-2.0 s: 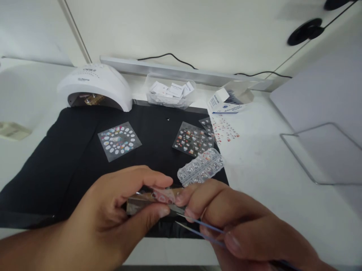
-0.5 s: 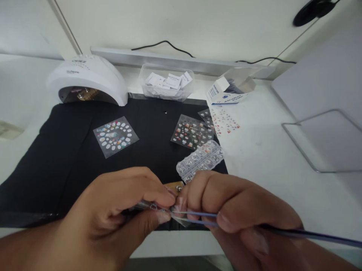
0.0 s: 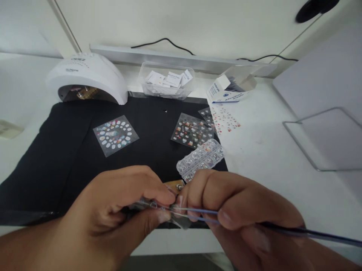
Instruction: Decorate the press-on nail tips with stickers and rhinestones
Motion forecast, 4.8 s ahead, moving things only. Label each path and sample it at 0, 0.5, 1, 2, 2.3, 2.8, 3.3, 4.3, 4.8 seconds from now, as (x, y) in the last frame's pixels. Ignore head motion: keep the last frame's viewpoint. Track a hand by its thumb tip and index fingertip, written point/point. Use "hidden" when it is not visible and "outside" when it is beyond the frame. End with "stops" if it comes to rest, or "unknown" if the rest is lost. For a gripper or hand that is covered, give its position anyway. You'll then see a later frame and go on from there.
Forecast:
clear sticker sheet with colorful outline designs: (161, 209) (160, 211) (161, 210) (160, 206) (160, 205) (161, 207) (160, 210) (162, 215) (163, 217)
left hand: (164, 208)/(177, 211) (160, 210)/(176, 210) (162, 210)/(178, 213) (164, 207)/(183, 208) (162, 207)/(179, 211) (165, 205)/(175, 207) (168, 213)/(175, 216) (175, 219)/(178, 221) (173, 224)/(178, 222)

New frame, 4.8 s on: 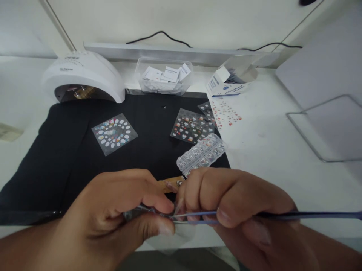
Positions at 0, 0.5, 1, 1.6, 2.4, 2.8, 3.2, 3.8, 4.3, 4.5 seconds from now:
clear sticker sheet with colorful outline designs: (161, 213) (161, 215) (159, 209) (158, 200) (160, 194) (162, 199) (164, 205) stops
left hand: (173, 220)/(177, 218) (174, 221)/(178, 215) (166, 216)/(180, 204) (158, 201)/(172, 199) (159, 196)/(169, 199) (158, 198)/(172, 198) (157, 205)/(172, 208) (162, 207)/(177, 208) (161, 208)/(177, 211) (159, 209)/(177, 209)

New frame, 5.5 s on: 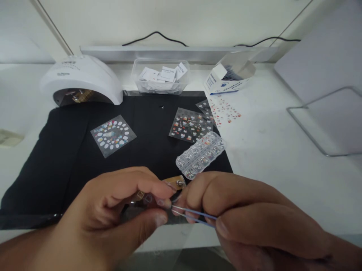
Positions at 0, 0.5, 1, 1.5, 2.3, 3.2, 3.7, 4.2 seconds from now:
clear sticker sheet with colorful outline designs: (158, 206) (160, 207) (164, 204) (172, 206) (169, 200) (158, 150) (151, 135) hidden
left hand: (159, 215)/(175, 207) (161, 216)/(177, 203) (164, 205)/(172, 194) (157, 182)/(150, 149) (152, 162)/(155, 166) (137, 164)/(143, 168) (148, 172)/(156, 182) unknown

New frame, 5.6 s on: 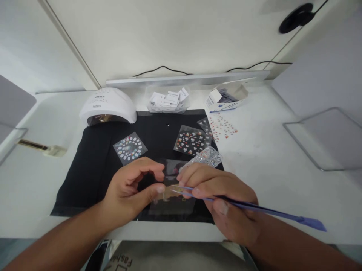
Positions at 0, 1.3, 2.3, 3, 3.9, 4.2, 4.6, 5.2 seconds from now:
purple tweezers: (238, 204) (211, 192) (206, 185) (205, 190) stops
clear sticker sheet with colorful outline designs: (174, 188) (170, 175) (170, 181) (168, 180) (169, 182) stops
left hand: (162, 186)/(166, 170) (161, 176)/(166, 171) (160, 184)/(164, 168) (160, 187)/(167, 182) (163, 190)/(171, 185) (162, 191)/(169, 186) stops
right hand: (218, 204)/(193, 199) (187, 188)/(174, 185) (194, 186)/(180, 184) (193, 189)/(179, 192) (197, 193)/(183, 194) (195, 191)/(182, 194) (196, 194)/(182, 197) (194, 190)/(179, 192)

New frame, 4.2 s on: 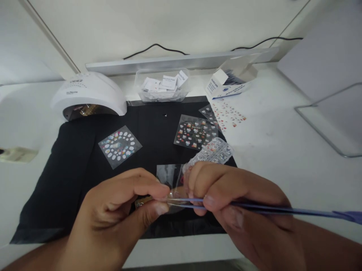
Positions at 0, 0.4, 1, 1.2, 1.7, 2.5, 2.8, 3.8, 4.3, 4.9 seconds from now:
purple tweezers: (252, 207) (252, 207) (253, 208) (253, 211) (261, 187) (220, 181) (218, 177) (207, 170) stops
clear sticker sheet with colorful outline designs: (174, 189) (174, 190) (173, 190) (173, 189) (148, 155) (133, 154) stops
left hand: (164, 202)/(175, 198) (164, 202)/(174, 197) (164, 202)/(173, 193) (166, 201)/(174, 190) (138, 155)/(133, 146) (132, 166)/(137, 159) (129, 199)/(140, 211) (159, 204)/(167, 193) (161, 198)/(170, 192) (157, 208)/(167, 193)
right hand: (225, 209)/(203, 217) (228, 215)/(204, 221) (222, 205)/(196, 212) (223, 207)/(201, 213) (227, 180)/(223, 179) (186, 188)/(204, 178) (185, 188)/(199, 176) (182, 184)/(191, 178) (181, 187)/(190, 181) (180, 188)/(190, 184)

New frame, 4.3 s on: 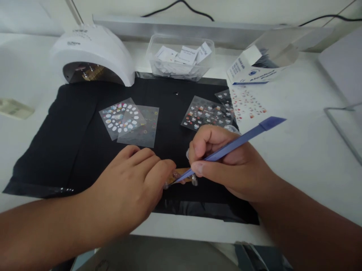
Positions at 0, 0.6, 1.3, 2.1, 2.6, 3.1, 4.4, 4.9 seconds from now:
purple tweezers: (225, 151) (224, 150) (222, 151) (223, 150) (237, 136) (257, 133) (224, 218) (211, 231)
left hand: (162, 175)/(173, 171) (157, 184)/(171, 169) (149, 194)/(147, 210) (154, 191)/(158, 201) (159, 179)/(190, 181) (162, 178)/(184, 184) (160, 173)/(171, 187) (162, 174)/(171, 187)
right hand: (189, 165)/(202, 159) (187, 166)/(202, 162) (186, 165)/(200, 162) (187, 166)/(198, 162) (202, 148)/(215, 140) (216, 141)/(235, 133) (198, 229)/(207, 233) (195, 223)/(194, 231)

